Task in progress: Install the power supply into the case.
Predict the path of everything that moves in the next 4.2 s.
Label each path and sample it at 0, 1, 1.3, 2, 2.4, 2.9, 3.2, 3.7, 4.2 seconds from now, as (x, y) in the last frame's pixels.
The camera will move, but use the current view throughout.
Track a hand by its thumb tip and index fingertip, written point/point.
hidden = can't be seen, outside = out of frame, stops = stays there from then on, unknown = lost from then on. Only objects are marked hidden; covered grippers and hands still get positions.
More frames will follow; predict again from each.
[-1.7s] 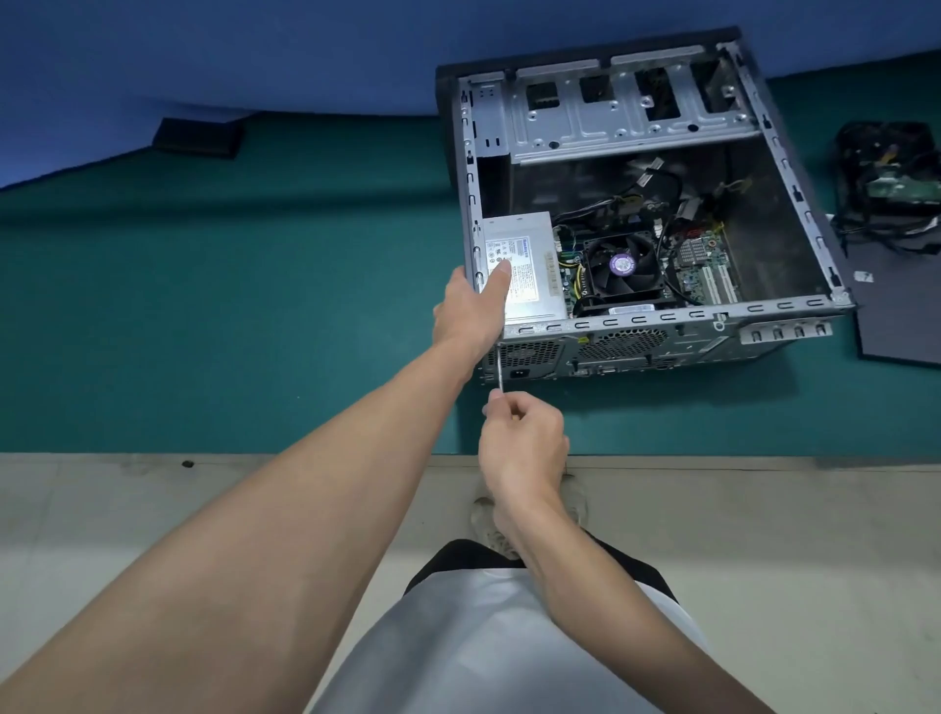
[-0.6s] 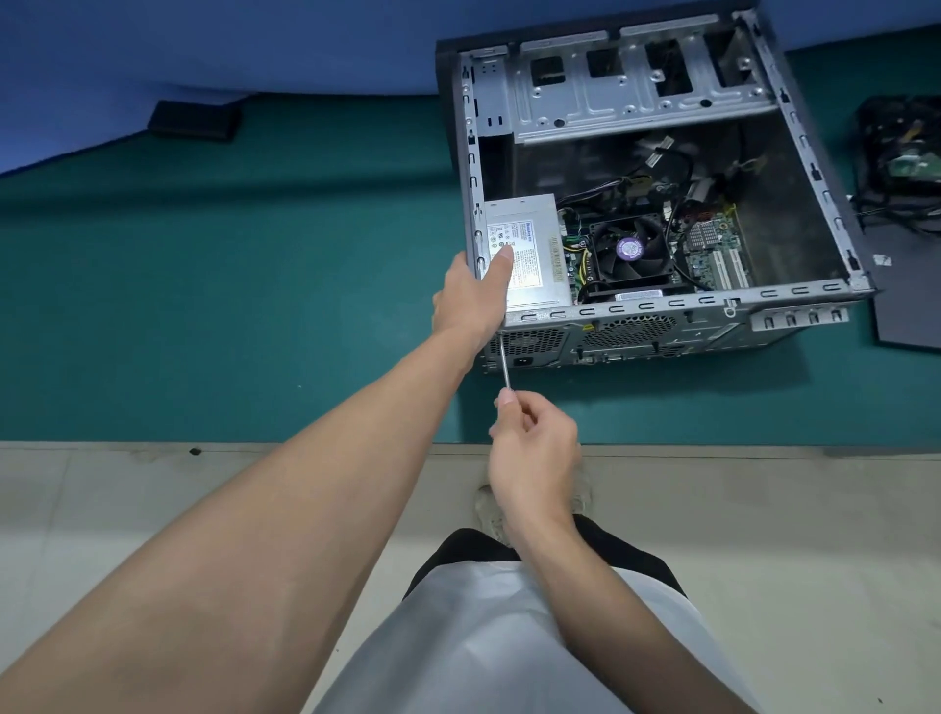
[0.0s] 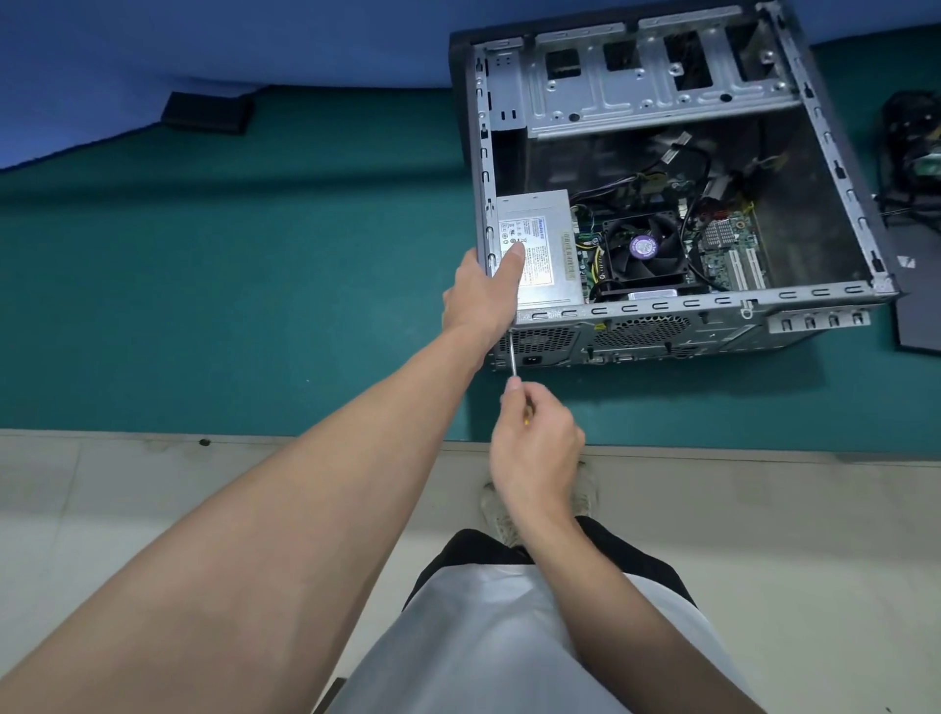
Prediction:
yellow-handled screwdriver: (516, 377) (529, 408) (511, 408) (517, 405) (514, 408) (505, 396) (512, 379) (516, 407) (518, 405)
left hand: (516, 238)/(484, 250) (516, 237)/(474, 246) (516, 238)/(469, 246) (517, 239)/(482, 251) (515, 239)/(477, 247) (516, 238)/(469, 245) (516, 238)/(472, 245) (519, 310)/(490, 352) (522, 357)/(527, 369)
right hand: (516, 380)/(502, 410) (520, 391)/(517, 414) (516, 396)/(492, 412) (524, 382)/(492, 387) (507, 391)/(501, 432) (507, 377)/(496, 403) (506, 381)/(501, 422) (544, 386)/(524, 409) (506, 409)/(510, 432)

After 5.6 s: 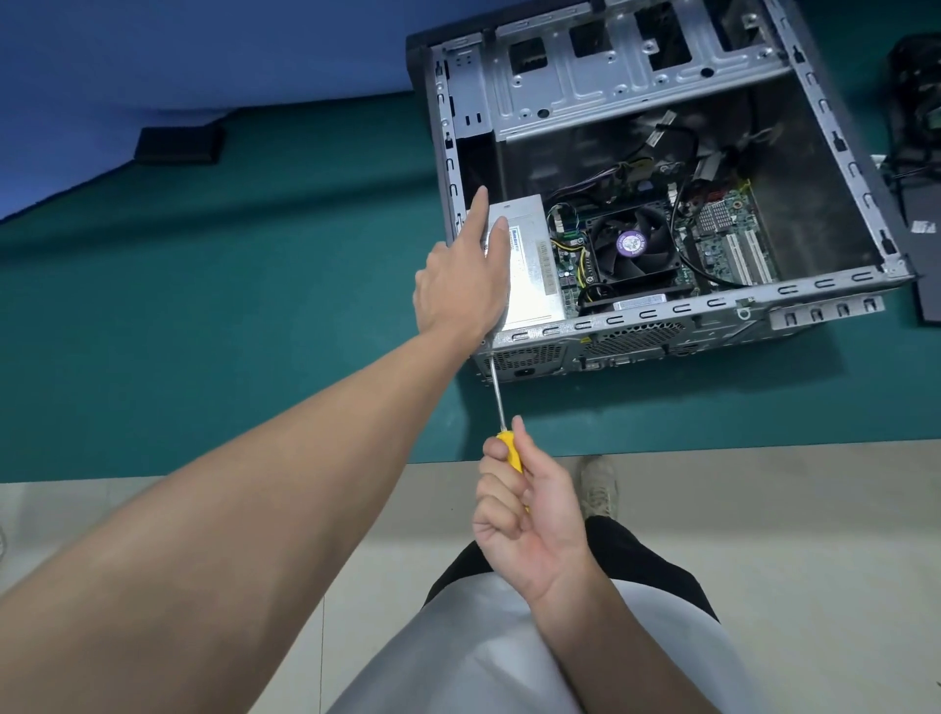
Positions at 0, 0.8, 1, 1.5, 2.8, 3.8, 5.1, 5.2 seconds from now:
yellow-handled screwdriver: (506, 436) (504, 433) (502, 451) (520, 154) (749, 135) (829, 113) (710, 276) (660, 323)
small silver screw: hidden hidden hidden hidden hidden hidden (632, 249) (592, 305)
left hand: (495, 218)/(477, 183) (495, 218)/(479, 184) (493, 215)/(462, 163) (466, 214)/(455, 250) (533, 169)/(488, 142) (799, 73)/(749, 62) (619, 251)/(652, 249) (582, 309)/(616, 310)
right hand: (513, 419)/(497, 455) (489, 405)/(477, 433) (486, 418)/(489, 455) (498, 141)/(534, 171) (725, 136)/(733, 163) (857, 123)/(835, 132) (632, 262)/(631, 254) (597, 310)/(589, 309)

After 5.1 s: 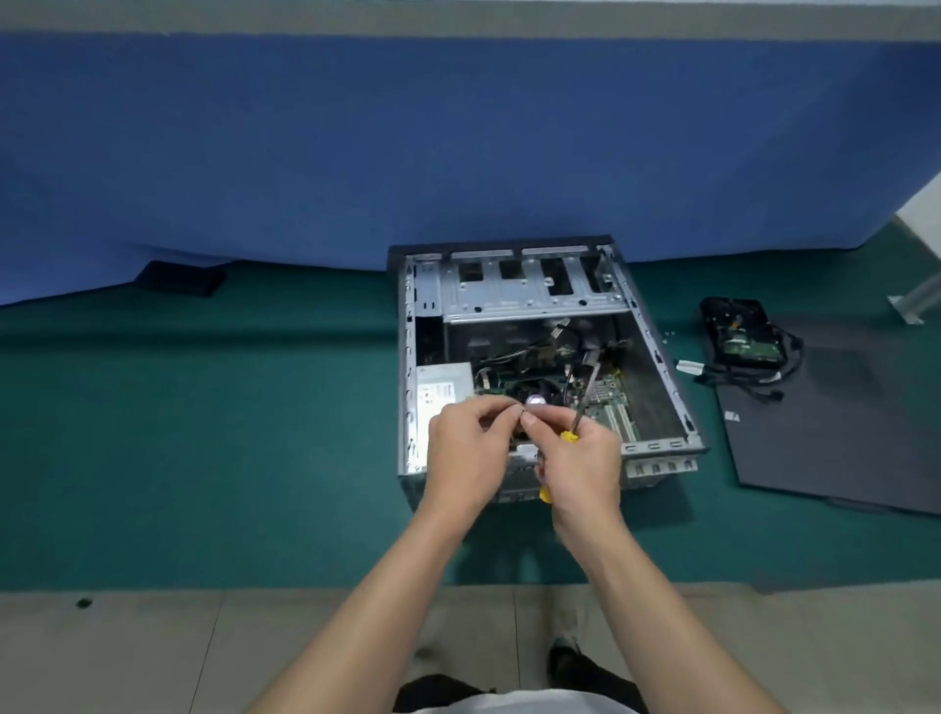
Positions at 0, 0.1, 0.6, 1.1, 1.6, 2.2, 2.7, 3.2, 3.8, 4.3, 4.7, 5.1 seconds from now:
yellow-handled screwdriver: (572, 431) (542, 460) (449, 542) (441, 532) (442, 519) (440, 519) (444, 521) (444, 523) (436, 572) (434, 568) stops
small silver screw: (523, 408) (497, 443) (426, 529) hidden hidden hidden hidden hidden (423, 508) stops
left hand: (516, 408)/(533, 409) (491, 445)/(511, 447) (422, 534)/(436, 539) (418, 528)/(429, 525) (419, 518)/(427, 514) (421, 521)/(433, 517) (421, 520)/(431, 515) (419, 522)/(426, 510) (420, 521)/(427, 514) stops
right hand: (525, 417)/(524, 411) (501, 447)/(496, 446) (440, 536)/(433, 529) (432, 526)/(428, 515) (430, 510)/(428, 503) (431, 512)/(426, 502) (433, 511)/(425, 501) (432, 514)/(449, 507) (425, 568)/(420, 561) (426, 568)/(418, 581) (429, 564)/(424, 562) (433, 562)/(429, 575)

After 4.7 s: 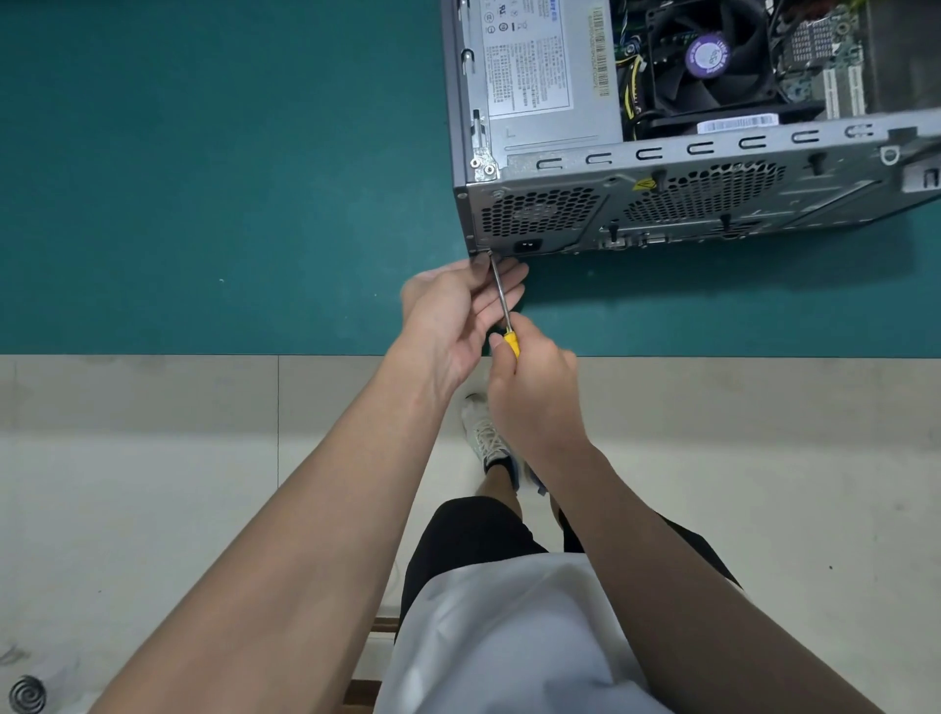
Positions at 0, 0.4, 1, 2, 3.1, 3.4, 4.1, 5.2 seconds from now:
yellow-handled screwdriver: (510, 337) (514, 335) (499, 338) (501, 335) (500, 336) (496, 336) stops
right hand: (500, 333)/(491, 330) (505, 331)/(500, 347) (485, 333)/(487, 343) (493, 334)/(490, 355) (506, 333)/(487, 360) (483, 335)/(480, 354) (499, 327)/(475, 345) (497, 314)/(472, 345)

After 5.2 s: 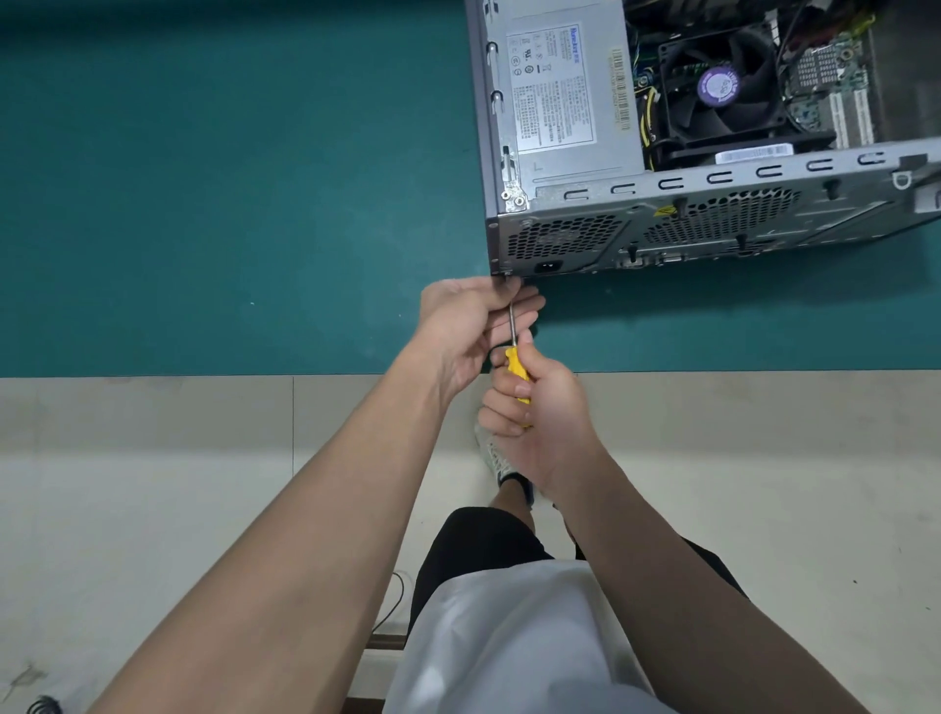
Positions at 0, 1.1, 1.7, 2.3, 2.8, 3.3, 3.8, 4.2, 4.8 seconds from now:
yellow-handled screwdriver: (515, 355) (517, 355) (845, 233) outside outside outside outside outside outside
left hand: (520, 289)/(525, 293) (527, 282)/(527, 289) (660, 204)/(609, 254) outside outside outside outside outside (750, 24)/(743, 17)
right hand: (520, 332)/(498, 363) (515, 339)/(499, 355) (791, 249)/(788, 271) outside outside outside outside outside outside

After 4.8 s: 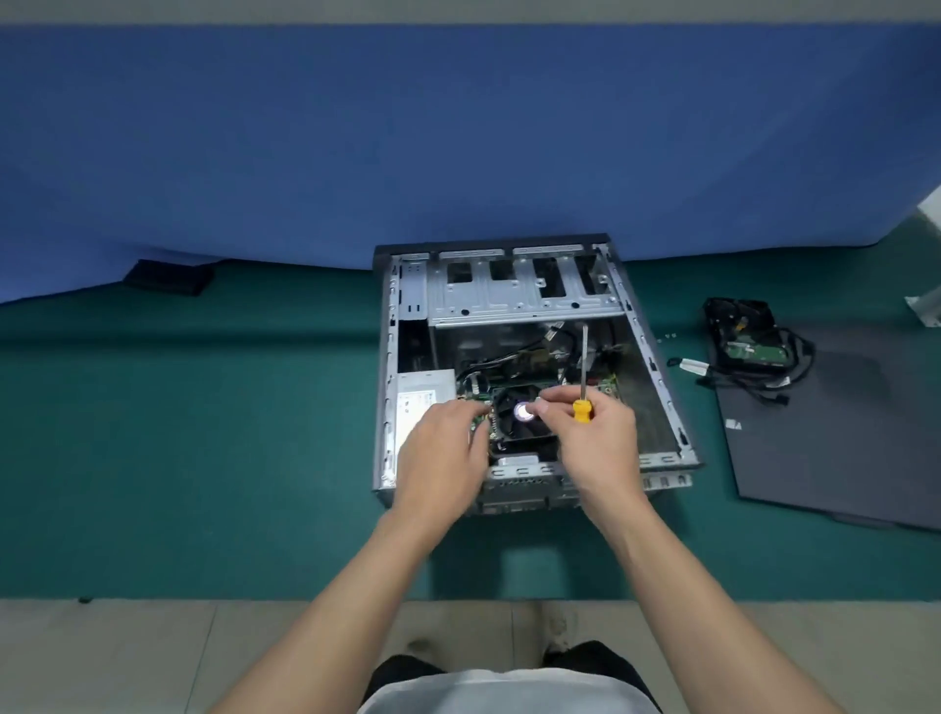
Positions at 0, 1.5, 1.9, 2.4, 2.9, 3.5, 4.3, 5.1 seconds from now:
yellow-handled screwdriver: (582, 403) (484, 504) (484, 497) (487, 526) (471, 563) (468, 559) (467, 568) (460, 574)
small silver screw: (529, 406) hidden hidden (452, 486) (454, 495) stops
left hand: (484, 416)/(489, 408) (447, 504)/(460, 501) (457, 490)/(467, 498) (447, 472)/(462, 494) (452, 477)/(465, 501) (452, 477)/(465, 499) (467, 501)/(476, 505) (470, 501)/(475, 505)
right hand: (533, 400)/(540, 399) (463, 498)/(452, 489) (463, 492)/(468, 492) (462, 520)/(474, 532) (461, 557)/(452, 582) (458, 552)/(445, 580) (468, 554)/(443, 579) (453, 552)/(436, 578)

